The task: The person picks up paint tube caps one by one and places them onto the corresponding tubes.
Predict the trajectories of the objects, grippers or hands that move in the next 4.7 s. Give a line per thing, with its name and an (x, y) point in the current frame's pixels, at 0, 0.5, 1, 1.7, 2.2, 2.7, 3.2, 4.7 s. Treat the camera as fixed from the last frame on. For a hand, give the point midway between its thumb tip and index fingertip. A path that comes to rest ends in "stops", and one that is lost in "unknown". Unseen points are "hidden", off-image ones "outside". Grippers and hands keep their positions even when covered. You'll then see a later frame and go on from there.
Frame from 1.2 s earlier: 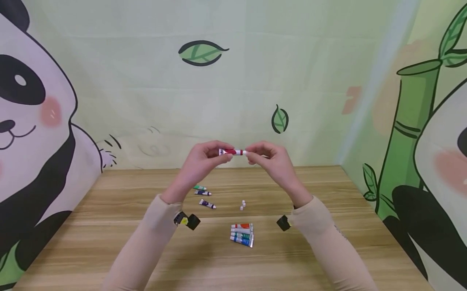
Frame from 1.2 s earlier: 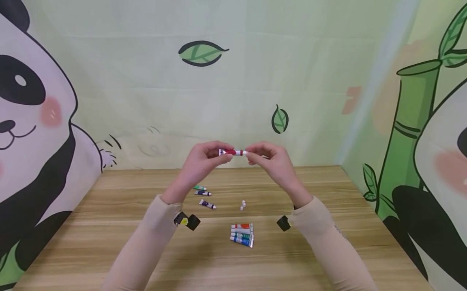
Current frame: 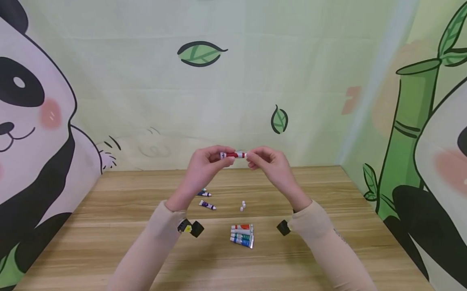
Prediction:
red paint tube: (233, 154) (233, 156) (235, 158) (232, 156) (232, 159) (234, 161) (234, 162) (236, 164)
small white cap: (246, 155) (246, 156) (250, 158) (247, 156) (247, 160) (248, 161) (248, 163) (249, 165)
right hand: (243, 155) (244, 155) (246, 158) (246, 158) (244, 160) (245, 161) (244, 166) (246, 167)

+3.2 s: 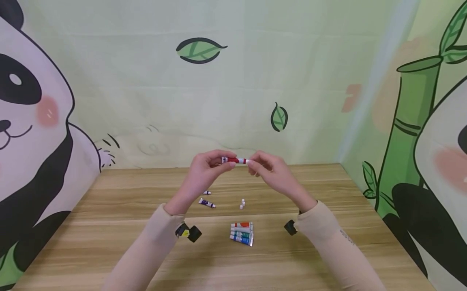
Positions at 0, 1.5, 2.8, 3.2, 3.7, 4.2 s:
red paint tube: (234, 160) (236, 162) (237, 198) (238, 204) (240, 212) (241, 214)
small white cap: (247, 161) (249, 163) (248, 199) (249, 204) (249, 212) (249, 214)
left hand: (233, 159) (234, 162) (234, 195) (232, 200) (232, 205) (232, 209)
right hand: (244, 164) (246, 166) (246, 197) (246, 202) (247, 209) (247, 211)

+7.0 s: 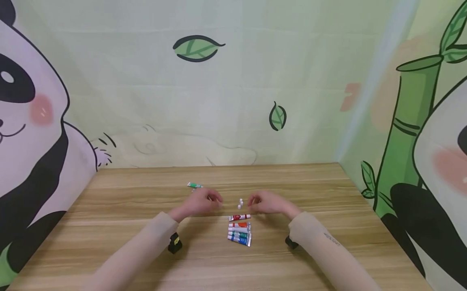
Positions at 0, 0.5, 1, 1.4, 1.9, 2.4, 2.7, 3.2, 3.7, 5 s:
purple paint tube: (202, 201) (202, 201) (202, 201) (202, 201) (205, 202) (208, 202) (210, 203) (208, 205) (206, 191) (214, 156)
small white cap: (239, 206) (239, 206) (239, 206) (238, 206) (237, 206) (237, 206) (238, 205) (241, 203) (242, 187) (239, 154)
left hand: (219, 199) (195, 195) (194, 196) (200, 196) (204, 197) (206, 199) (206, 201) (205, 202) (203, 188) (212, 158)
right hand: (245, 203) (237, 201) (234, 202) (233, 202) (232, 203) (232, 203) (233, 204) (236, 200) (239, 183) (235, 155)

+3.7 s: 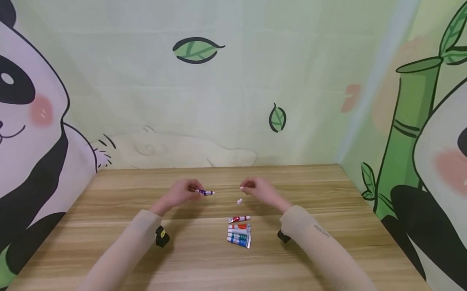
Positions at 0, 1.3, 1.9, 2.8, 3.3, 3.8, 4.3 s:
purple paint tube: (206, 192) (214, 158) (220, 161) (223, 167) (227, 168) stops
small white cap: (242, 188) (239, 156) (237, 160) (240, 165) (243, 166) stops
left hand: (203, 189) (212, 159) (218, 162) (221, 165) (224, 167) stops
right hand: (239, 185) (235, 156) (235, 159) (237, 163) (239, 166) (240, 162) (240, 168)

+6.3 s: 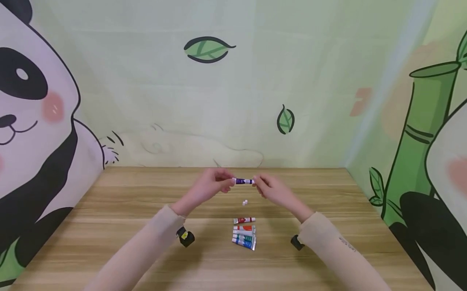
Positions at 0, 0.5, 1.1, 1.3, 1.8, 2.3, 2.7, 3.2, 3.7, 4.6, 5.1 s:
purple paint tube: (243, 181) (244, 196) (243, 207) (243, 210) (243, 212) stops
small white cap: (254, 182) (254, 196) (253, 207) (253, 209) (253, 212) stops
left hand: (233, 178) (233, 192) (233, 202) (234, 203) (234, 207) (233, 207) (233, 207) (233, 206) (221, 198) (206, 189) (207, 191)
right hand: (250, 181) (250, 195) (249, 203) (249, 204) (250, 208) (249, 209) (249, 209) (249, 209) (249, 204) (239, 198) (238, 199)

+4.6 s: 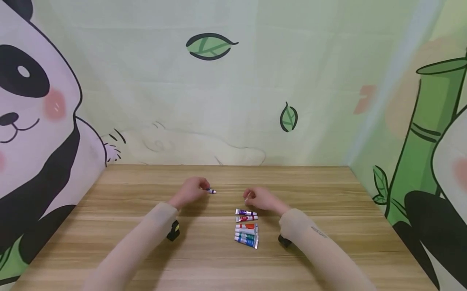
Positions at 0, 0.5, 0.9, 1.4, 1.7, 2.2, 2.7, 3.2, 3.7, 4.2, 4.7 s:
dark blue paint tube: (209, 191) (209, 192) (208, 194) (206, 191) (205, 178) (203, 157) (208, 147) (223, 147) (231, 150) (234, 155) (237, 157)
small white cap: (246, 201) (246, 201) (246, 201) (247, 200) (249, 193) (255, 173) (257, 156) (249, 147) (248, 149) (249, 154) (250, 157)
left hand: (208, 188) (209, 189) (206, 191) (206, 189) (206, 177) (204, 159) (207, 147) (220, 148) (227, 151) (230, 155) (233, 156)
right hand: (242, 196) (240, 197) (240, 198) (242, 197) (245, 190) (250, 172) (252, 156) (245, 149) (244, 150) (245, 155) (247, 156)

